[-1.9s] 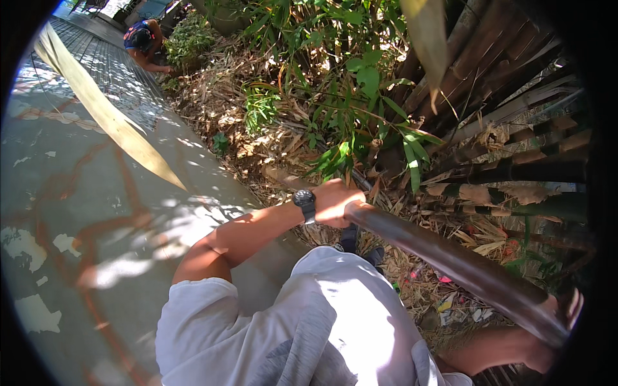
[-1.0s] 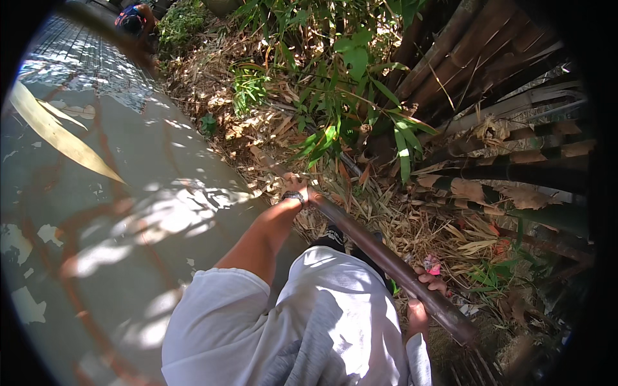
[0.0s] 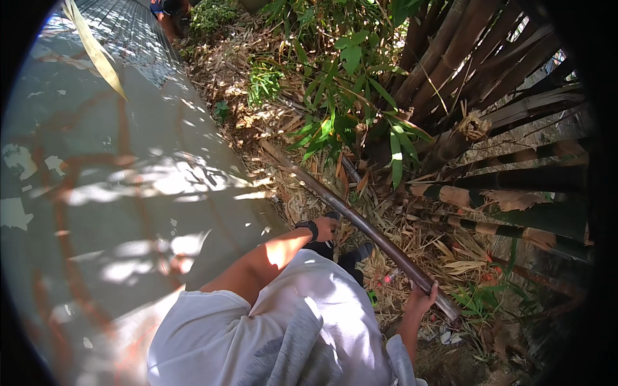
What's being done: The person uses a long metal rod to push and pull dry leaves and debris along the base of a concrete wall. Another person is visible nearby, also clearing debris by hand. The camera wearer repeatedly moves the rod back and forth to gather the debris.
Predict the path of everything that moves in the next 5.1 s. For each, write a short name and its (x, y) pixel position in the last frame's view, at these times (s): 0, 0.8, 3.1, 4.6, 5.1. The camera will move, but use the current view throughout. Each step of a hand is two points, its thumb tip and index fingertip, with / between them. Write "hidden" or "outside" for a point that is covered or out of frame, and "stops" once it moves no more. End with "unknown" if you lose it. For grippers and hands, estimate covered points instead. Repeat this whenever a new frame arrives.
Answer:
long brown metal rod: (359, 223) (340, 218) (360, 235) (376, 245) (355, 237)
left hand: (334, 237)/(336, 224) (327, 236)/(321, 231) (296, 167)/(299, 176) (312, 206)/(324, 198) (325, 226)/(329, 216)
right hand: (437, 284)/(434, 279) (418, 281)/(412, 280) (475, 357)/(502, 330) unknown

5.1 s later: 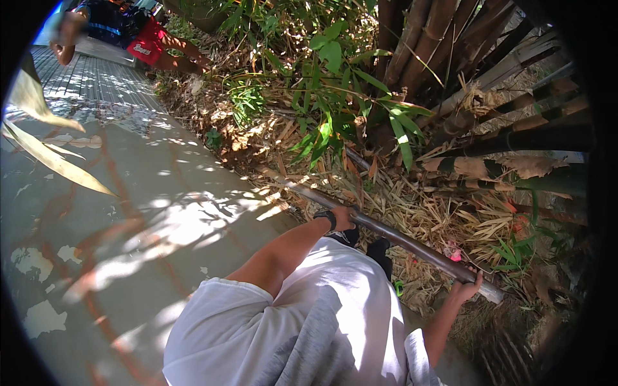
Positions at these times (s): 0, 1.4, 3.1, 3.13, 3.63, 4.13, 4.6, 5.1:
long brown metal rod: (381, 229) (380, 228) (397, 248) (383, 242) (388, 225) (383, 213) (391, 245) (394, 260)
left hand: (349, 225)/(351, 214) (315, 205)/(321, 191) (341, 224)/(347, 204) (328, 214)/(331, 195) (330, 216)/(329, 201) (321, 216)/(323, 196) (314, 204)/(321, 195) (339, 232)/(350, 218)
right hand: (482, 274)/(478, 270) (495, 320)/(512, 288) unknown

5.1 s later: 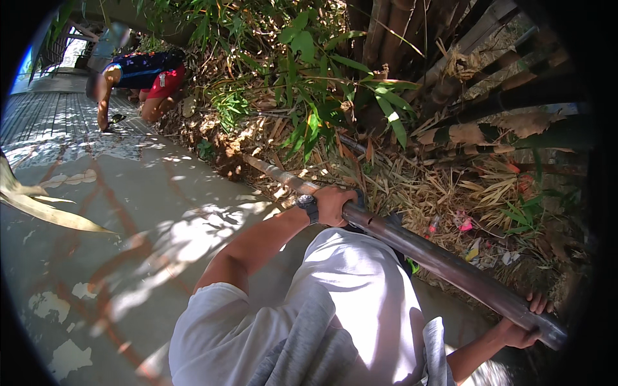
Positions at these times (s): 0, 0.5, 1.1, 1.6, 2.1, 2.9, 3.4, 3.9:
long brown metal rod: (404, 241) (414, 237) (395, 221) (418, 248) (420, 234) (395, 207) (414, 265) (417, 228)
left hand: (344, 221)/(353, 205) (339, 220)/(351, 204) (351, 217)/(350, 203) (340, 217)/(345, 201) (361, 226)/(370, 205) (313, 211)/(314, 197) (333, 220)/(336, 207) (359, 214)/(365, 197)

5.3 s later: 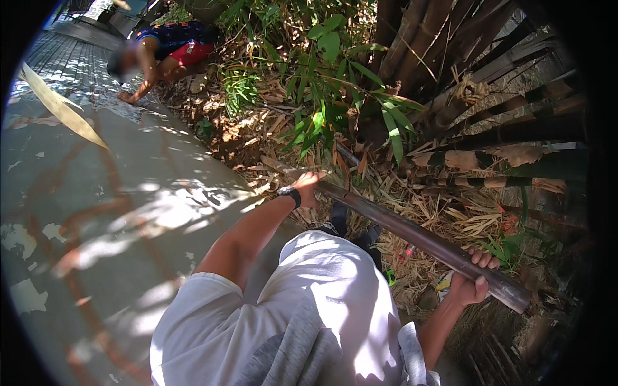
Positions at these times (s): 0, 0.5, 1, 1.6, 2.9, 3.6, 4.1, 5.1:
long brown metal rod: (394, 224) (402, 267) (390, 239) (366, 212) (402, 240) (389, 226) (389, 203) (401, 255)
left hand: (318, 202)/(323, 176) (337, 226)/(347, 210) (339, 217)/(347, 201) (304, 219)/(305, 205) (349, 223)/(359, 203) (326, 219)/(327, 203) (317, 209)/(319, 185) (344, 238)/(356, 221)
right hand: (483, 278)/(489, 268) (508, 385)/(524, 364) unknown

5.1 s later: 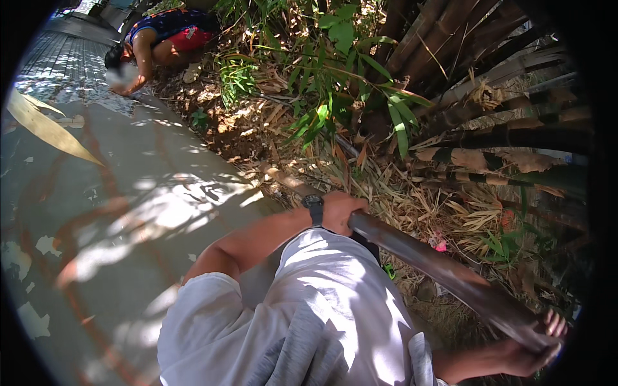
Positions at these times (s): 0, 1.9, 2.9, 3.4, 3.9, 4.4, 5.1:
long brown metal rod: (413, 253) (421, 247) (405, 219) (434, 286) (452, 260) (421, 233) (458, 248)
left hand: (351, 232)/(364, 215) (369, 237)/(381, 219) (353, 226)/(346, 205) (351, 229)/(359, 216) (392, 230)/(398, 211) (368, 224)/(370, 207) (355, 230)/(343, 203)

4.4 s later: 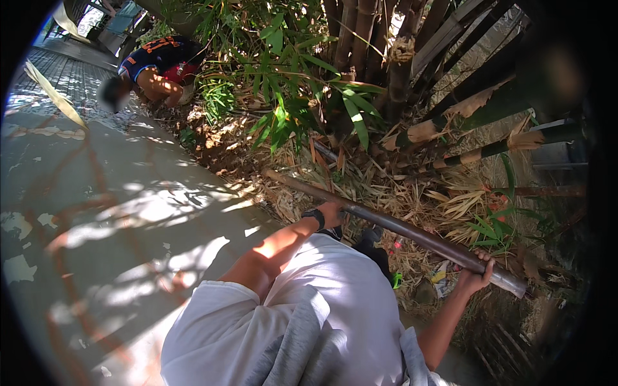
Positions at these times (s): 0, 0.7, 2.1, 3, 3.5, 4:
long brown metal rod: (394, 225) (419, 224) (395, 228) (358, 218) (392, 252) (390, 248)
left hand: (342, 223)/(343, 206) (326, 228)/(312, 202) (329, 199)/(328, 180) (323, 218)/(321, 194) (335, 230)/(345, 211) (335, 231)/(343, 213)
right hand: (492, 263)/(489, 261) (480, 253)/(491, 230) (512, 358)/(552, 295) (463, 256)/(456, 251) (521, 340)/(524, 315) unknown

